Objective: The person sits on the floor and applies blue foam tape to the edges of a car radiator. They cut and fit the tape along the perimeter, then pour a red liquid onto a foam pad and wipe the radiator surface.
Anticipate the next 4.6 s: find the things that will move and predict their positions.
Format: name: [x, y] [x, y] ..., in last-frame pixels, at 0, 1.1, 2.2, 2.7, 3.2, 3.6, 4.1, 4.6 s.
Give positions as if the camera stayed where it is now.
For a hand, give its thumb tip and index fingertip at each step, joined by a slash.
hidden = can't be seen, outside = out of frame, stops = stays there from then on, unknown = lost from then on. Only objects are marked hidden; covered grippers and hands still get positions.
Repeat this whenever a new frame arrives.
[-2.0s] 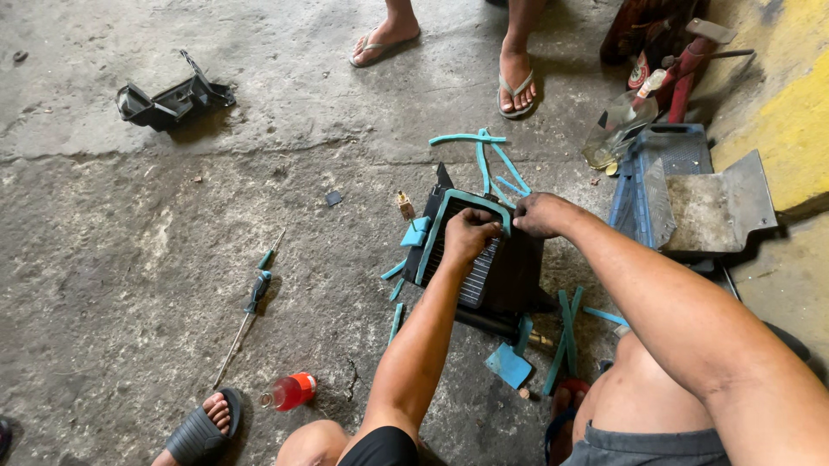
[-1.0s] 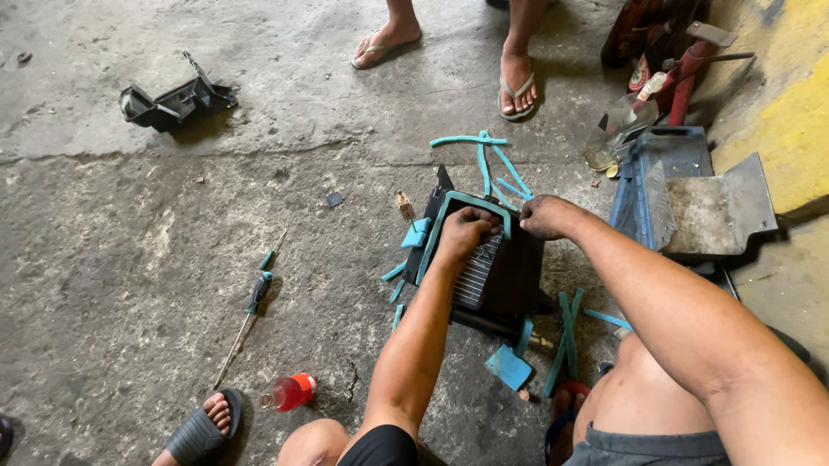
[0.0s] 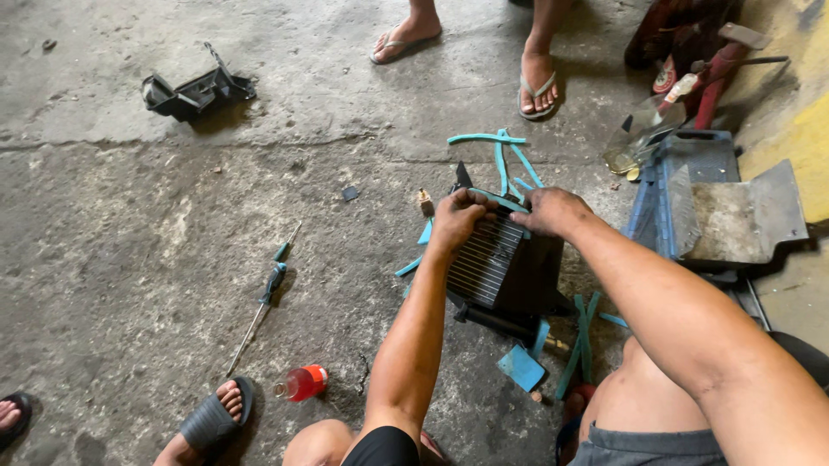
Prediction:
left hand: [483, 207]/[485, 202] [452, 189]/[455, 178] [458, 194]/[462, 186] [461, 190]/[464, 183] [474, 187]/[475, 175] [487, 198]/[488, 191] [495, 202]/[496, 198] [491, 210]/[494, 198]
right hand: [515, 219]/[528, 202] [498, 192]/[502, 188] [485, 188]/[495, 185] [492, 201]/[493, 181] [504, 209]/[511, 163] [517, 194]/[533, 167] [529, 201]/[523, 187] [531, 203]/[519, 192]

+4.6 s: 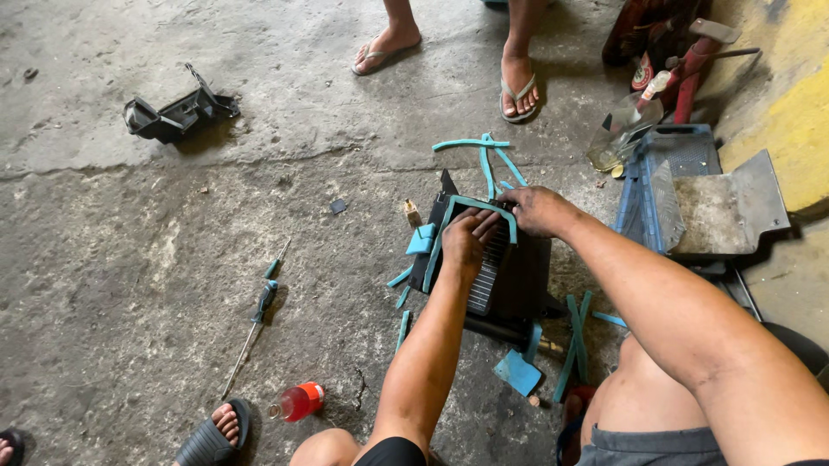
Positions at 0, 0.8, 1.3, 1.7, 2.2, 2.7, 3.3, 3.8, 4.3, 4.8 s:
left hand: [474, 219]/[477, 207] [483, 224]/[488, 213] [494, 226]/[496, 215] [486, 227]/[486, 218] [516, 238]/[498, 221] [509, 236]/[496, 214] [485, 225]/[477, 210] [428, 208]/[420, 192] [406, 212]/[396, 198] [457, 222]/[448, 208]
right hand: [512, 211]/[500, 200] [520, 211]/[503, 200] [525, 212]/[509, 199] [528, 206]/[514, 196] [530, 205]/[518, 197] [529, 209]/[517, 196] [512, 216]/[513, 200] [493, 219]/[513, 197] [471, 208]/[476, 190] [473, 210]/[475, 175]

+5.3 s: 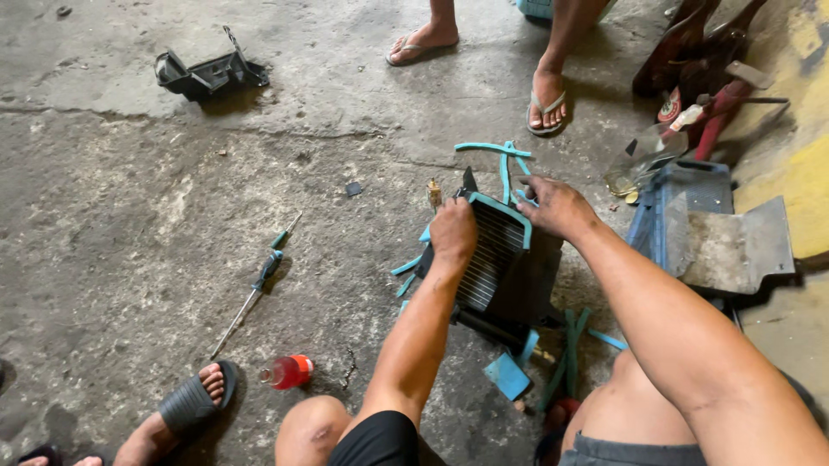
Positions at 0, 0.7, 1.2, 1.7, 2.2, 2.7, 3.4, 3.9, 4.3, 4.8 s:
left hand: [463, 209]/[462, 209] [471, 233]/[454, 203] [472, 217]/[453, 208] [477, 227]/[448, 203] [440, 258]/[402, 239] [439, 274]/[406, 250] [441, 272]/[425, 262] [440, 274]/[437, 260] [438, 273]/[426, 265] [441, 274]/[421, 264]
right hand: [520, 206]/[523, 180] [511, 202]/[514, 179] [501, 209]/[500, 188] [505, 209]/[506, 189] [496, 210]/[495, 200] [493, 212]/[494, 203] [471, 228]/[468, 218] [477, 226]/[475, 216] [481, 225]/[480, 215] [483, 222]/[483, 213]

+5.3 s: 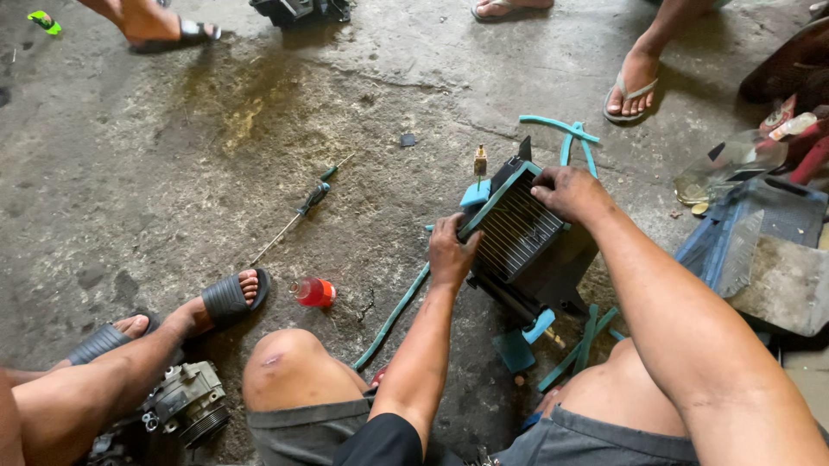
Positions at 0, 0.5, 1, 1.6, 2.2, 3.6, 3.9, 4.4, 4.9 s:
left hand: [481, 234]/[462, 217] [490, 230]/[456, 197] [453, 212]/[418, 202] [467, 228]/[453, 213] [399, 232]/[388, 239] [482, 223]/[474, 223] [479, 216]/[471, 211] [483, 225]/[471, 215] [487, 225]/[478, 213]
right hand: [535, 193]/[539, 184] [548, 195]/[551, 185] [546, 192]/[549, 183] [543, 193]/[546, 184] [544, 191]/[548, 182] [561, 209]/[593, 200] [564, 211]/[589, 208] [568, 219]/[595, 207] [569, 198]/[588, 204]

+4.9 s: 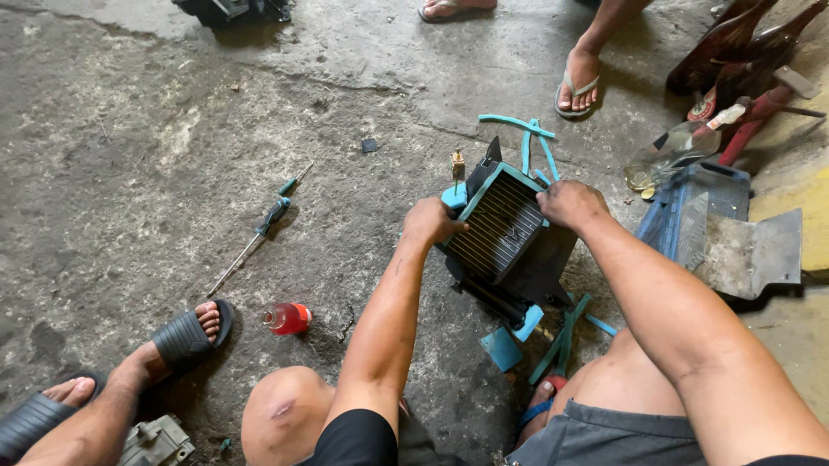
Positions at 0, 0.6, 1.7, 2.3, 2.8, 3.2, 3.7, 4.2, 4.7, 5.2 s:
left hand: [465, 230]/[453, 218] [467, 230]/[454, 220] [468, 228]/[449, 223] [466, 227]/[448, 222] [464, 235]/[453, 229] [458, 243]/[449, 231] [456, 249]/[447, 236] [456, 248]/[446, 237] [464, 221]/[446, 236] [462, 200]/[449, 220]
right hand: [536, 198]/[553, 202] [530, 192]/[558, 198] [518, 176]/[524, 166] [498, 185]/[525, 146] [495, 192]/[496, 134] [492, 205]/[490, 130] [482, 220]/[476, 138] [473, 215]/[484, 137] [479, 215]/[501, 199] [470, 235]/[471, 214]

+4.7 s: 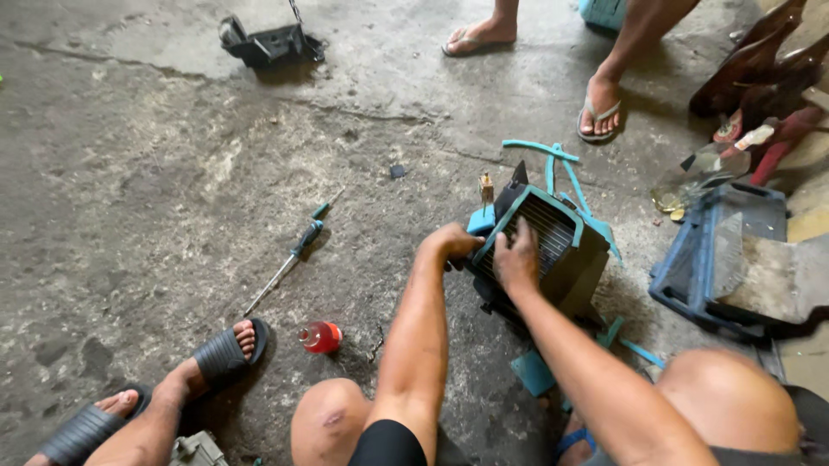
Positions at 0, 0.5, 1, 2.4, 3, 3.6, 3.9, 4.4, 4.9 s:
left hand: [487, 239]/[469, 253] [485, 219]/[472, 238] [487, 218]/[476, 239] [487, 221]/[476, 237] [486, 218]/[473, 239] [483, 220]/[475, 240] [490, 212]/[482, 236] [494, 204]/[483, 234] [495, 201]/[482, 235]
right hand: [502, 233]/[524, 217] [493, 253]/[493, 232] [497, 260]/[492, 241] [481, 264]/[477, 236] [486, 269]/[485, 251] [488, 264]/[494, 244] [500, 254]/[500, 231] [500, 251]/[501, 232] [499, 246]/[496, 225]

